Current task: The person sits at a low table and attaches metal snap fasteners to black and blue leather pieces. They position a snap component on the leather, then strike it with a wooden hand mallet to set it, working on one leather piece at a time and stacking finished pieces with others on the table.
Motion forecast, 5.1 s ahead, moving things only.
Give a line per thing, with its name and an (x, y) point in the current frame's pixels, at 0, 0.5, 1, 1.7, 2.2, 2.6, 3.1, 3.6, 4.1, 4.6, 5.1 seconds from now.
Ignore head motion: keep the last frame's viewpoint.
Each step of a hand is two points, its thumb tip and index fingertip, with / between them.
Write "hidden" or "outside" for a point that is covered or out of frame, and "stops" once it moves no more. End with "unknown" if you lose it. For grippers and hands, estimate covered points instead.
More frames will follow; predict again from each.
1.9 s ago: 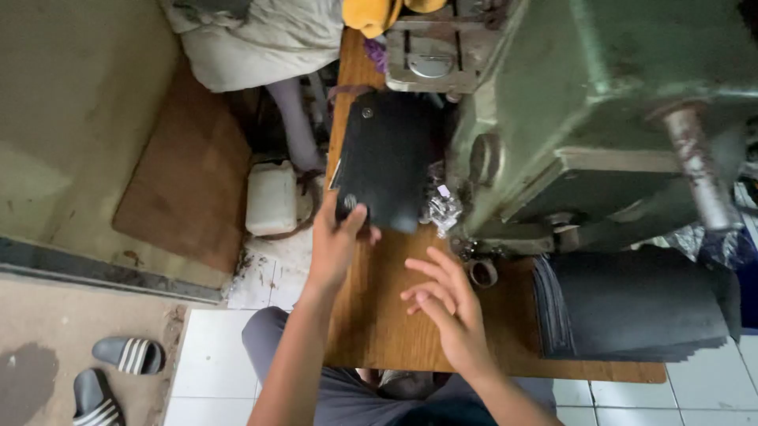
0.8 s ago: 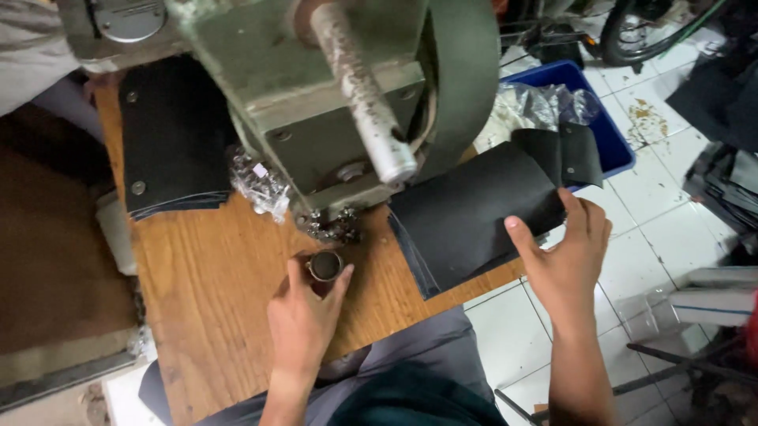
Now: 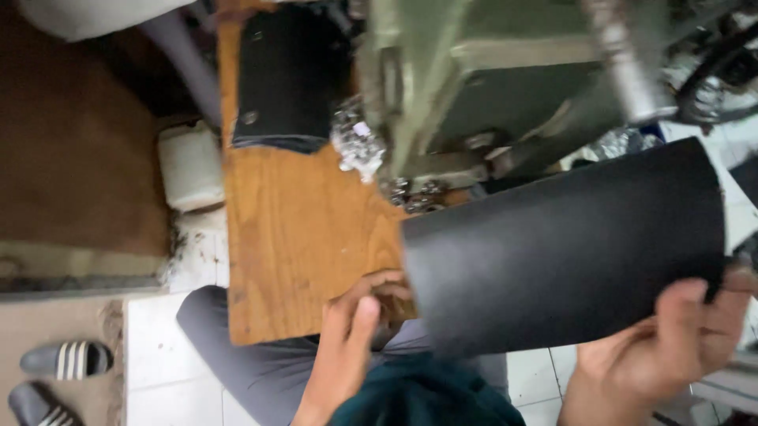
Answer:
black leather piece: (566, 251) (294, 247) (280, 242) stops
clump of metal snaps: hidden (387, 183) (387, 183) (372, 213) (388, 224) (374, 187) stops
round metal snap fastener: hidden hidden hidden hidden (326, 238) (327, 246) (310, 255) (335, 271) (325, 268) stops
left hand: (374, 295)/(402, 281) (273, 305)/(272, 343) (374, 214)/(366, 178) (362, 223)/(356, 191) (328, 247)/(315, 238) (337, 251)/(325, 251) (300, 252)/(301, 262) (335, 273)/(331, 271) (322, 281)/(315, 277) (320, 278)/(311, 269) (321, 277)/(322, 275)
right hand: (677, 283)/(700, 268) (351, 279)/(350, 271) (369, 284)/(369, 273) (375, 263)/(382, 237) (374, 227)/(371, 206) (333, 264)/(330, 238) (373, 235)/(414, 191) (341, 273)/(337, 261) (337, 283)/(337, 276) (335, 278)/(335, 265) (333, 276)/(334, 271)

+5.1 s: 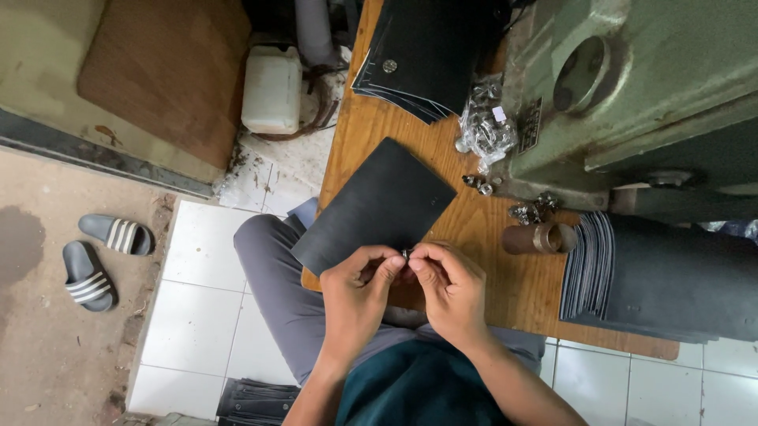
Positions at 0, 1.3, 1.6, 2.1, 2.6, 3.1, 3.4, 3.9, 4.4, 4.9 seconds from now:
black leather piece: (374, 208) (374, 208) (374, 208) (374, 208) (363, 222) (338, 212) (344, 208) (358, 208) (320, 231) (314, 248)
round metal snap fastener: (405, 254) (398, 295) (392, 292) (396, 263) (382, 264) (366, 285) (366, 282) (341, 292) (317, 302) (295, 311)
round metal snap fastener: hidden (456, 231) (456, 231) (456, 231) (456, 231) (456, 231) (456, 231) (456, 231) (456, 231) (418, 251)
left hand: (398, 259)/(398, 258) (386, 291)/(377, 315) (383, 290)/(377, 303) (303, 257)/(278, 255) (334, 272)/(341, 274) (329, 271)/(339, 271) (332, 276)/(340, 263) (343, 281)/(346, 285) (326, 286)/(316, 281) (294, 300)/(288, 289)
right hand: (411, 263)/(413, 258) (407, 305)/(400, 288) (402, 300)/(393, 288) (402, 266)/(390, 251) (388, 262)/(384, 254) (368, 281)/(366, 280) (367, 278)/(367, 278) (372, 283)/(398, 213) (437, 240)/(446, 223) (415, 257)/(410, 250)

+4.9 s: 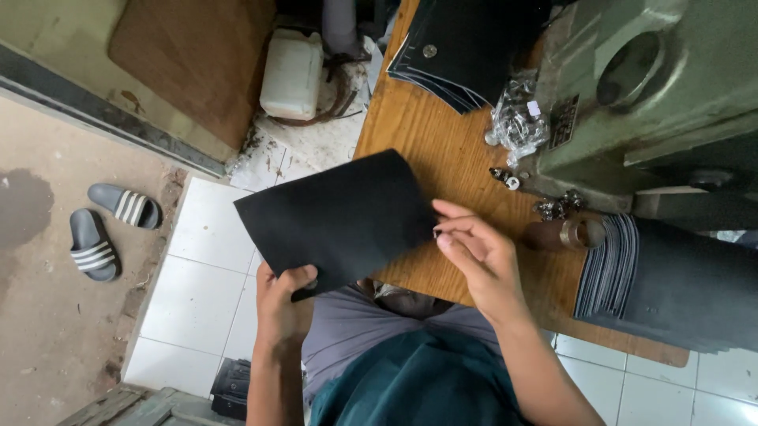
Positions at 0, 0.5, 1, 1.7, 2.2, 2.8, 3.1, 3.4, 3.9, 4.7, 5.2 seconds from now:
black leather piece: (335, 222) (341, 215) (323, 218) (335, 219) (340, 222) (382, 244) (347, 219) (351, 227) (383, 248) (401, 235) (391, 236)
brown cylindrical mallet: (564, 234) (564, 234) (564, 234) (564, 234) (564, 234) (564, 234) (564, 234) (564, 234) (564, 234) (564, 245) (362, 224)
round metal snap fastener: (310, 284) (282, 264) (276, 284) (289, 280) (296, 286) (297, 276) (297, 271) (286, 256) hidden hidden hidden
round metal snap fastener: (438, 234) (429, 238) (437, 240) (444, 239) (424, 249) (423, 242) (422, 239) (431, 247) hidden hidden hidden
left hand: (310, 274)/(305, 261) (384, 240)/(382, 227) (376, 242)/(382, 231) (383, 240)/(400, 237) (408, 248)/(409, 239) (402, 264)/(408, 252) (393, 240)/(403, 239) (384, 258)/(394, 290) (310, 250)/(287, 239) (362, 257)/(335, 226) (364, 254)/(335, 220)
right hand: (437, 239)/(431, 232) (427, 244)/(429, 233) (440, 241)/(442, 238) (450, 241)/(442, 231) (427, 242)/(426, 242) (429, 243)/(451, 204) (426, 239)/(450, 188) (434, 252)/(435, 242) (480, 215)/(488, 205) (587, 235)/(615, 217) (354, 203)/(345, 204)

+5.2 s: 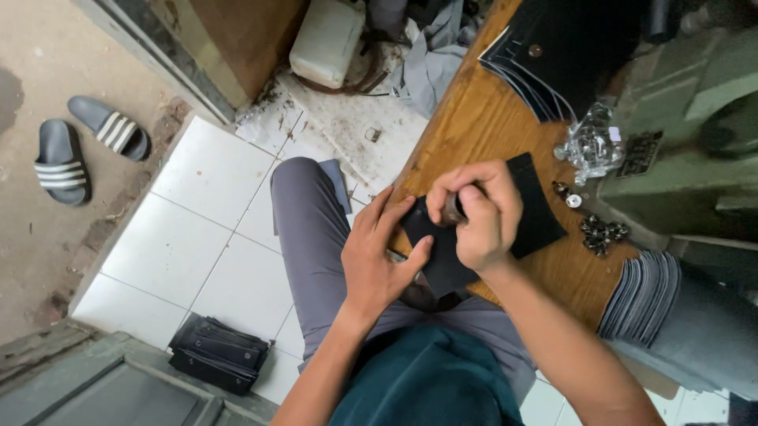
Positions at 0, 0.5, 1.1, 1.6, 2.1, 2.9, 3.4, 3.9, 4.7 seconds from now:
black leather piece: (483, 225) (487, 218) (476, 233) (489, 215) (483, 217) (455, 220) (452, 217) stops
brown cylindrical mallet: (452, 207) (459, 199) (466, 192) (439, 211) (459, 202) (555, 216) (548, 207) (542, 198) (532, 193)
left hand: (432, 237)/(412, 196) (430, 235)/(408, 202) (415, 232)/(372, 185) (421, 240)/(375, 188) (417, 232)/(377, 186) (484, 241)/(489, 192) (484, 240)/(489, 189) (481, 240)/(488, 190) (483, 237)/(477, 196)
right hand: (462, 184)/(449, 183) (403, 202)/(386, 217) (504, 161)/(494, 165) (456, 190)/(443, 194) (490, 173)/(475, 179) (618, 190)/(586, 198) (497, 152)/(487, 177) (591, 175)/(558, 189) (592, 167)/(569, 174)

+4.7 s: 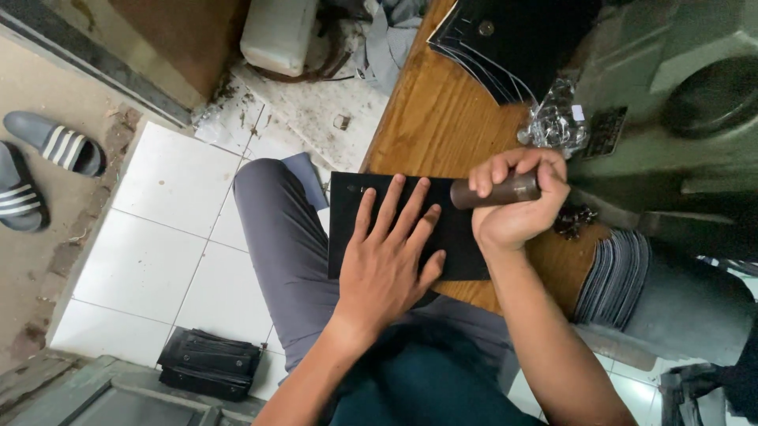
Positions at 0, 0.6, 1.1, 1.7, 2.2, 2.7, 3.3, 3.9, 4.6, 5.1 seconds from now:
black leather piece: (410, 227) (417, 231) (416, 230) (427, 229) (407, 230) (465, 194) (540, 60) (529, 13) stops
black leather piece: (701, 305) (701, 305) (701, 305) (701, 305) (701, 305) (701, 305) (701, 305) (701, 305) (702, 306) outside
brown cylindrical mallet: (497, 189) (492, 180) (492, 190) (520, 200) (584, 255) (605, 255) (605, 255) (605, 255) (586, 242) (593, 242)
round metal snap fastener: hidden hidden hidden hidden hidden (404, 267) (454, 148) (507, 24) stops
round metal snap fastener: hidden hidden hidden hidden hidden (450, 120) outside outside stops
left hand: (446, 248)/(436, 204) (447, 256)/(431, 228) (448, 255)/(431, 230) (420, 243)/(420, 230) (351, 224)/(343, 231) (415, 260)/(406, 218) (511, 101)/(515, 72) (543, 133)/(550, 123) (557, 257)/(567, 217) (545, 316)/(533, 287)
right hand: (552, 162)/(529, 170) (537, 150)/(514, 160) (520, 168)/(499, 180) (571, 177)/(544, 187) (581, 296)/(572, 279) (513, 238)/(505, 205) (521, 264)/(531, 216) (625, 381)/(625, 381) (711, 323)/outside outside

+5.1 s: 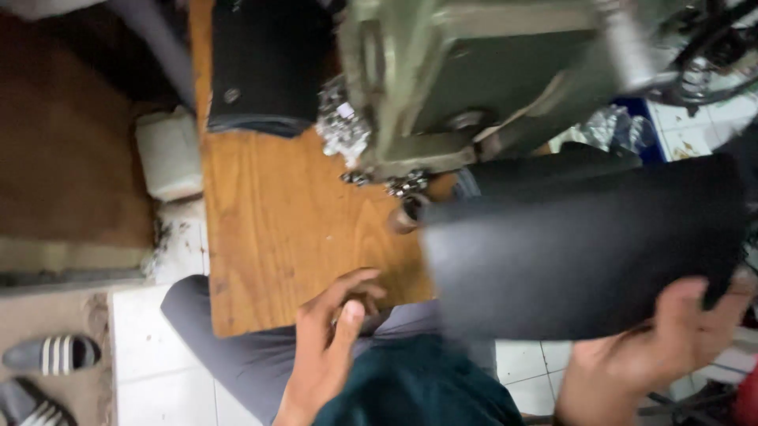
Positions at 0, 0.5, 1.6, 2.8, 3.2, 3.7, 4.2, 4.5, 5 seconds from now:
black leather piece: (583, 254) (260, 249) (245, 247) (245, 247) (245, 247) (245, 247) (245, 247) (245, 247) (257, 235)
clump of metal snaps: (355, 179) (355, 179) (329, 188) (350, 205) stops
round metal snap fastener: hidden hidden hidden (308, 255) (308, 265) (276, 287) (288, 305) (297, 296) (295, 306)
left hand: (362, 304)/(375, 276) (233, 298)/(230, 330) (328, 186)/(324, 189) (298, 255)/(302, 264) (299, 274)/(303, 270) (275, 293)/(270, 291) (282, 311)/(271, 313) (238, 314)/(218, 312) (275, 295)/(277, 291)
right hand: (687, 285)/(705, 249) (334, 253)/(340, 210) (341, 255)/(338, 239) (311, 263)/(316, 253) (339, 288)/(331, 289) (316, 281)/(311, 256) (303, 312)/(295, 298) (299, 294)/(295, 291) (298, 307)/(296, 300)

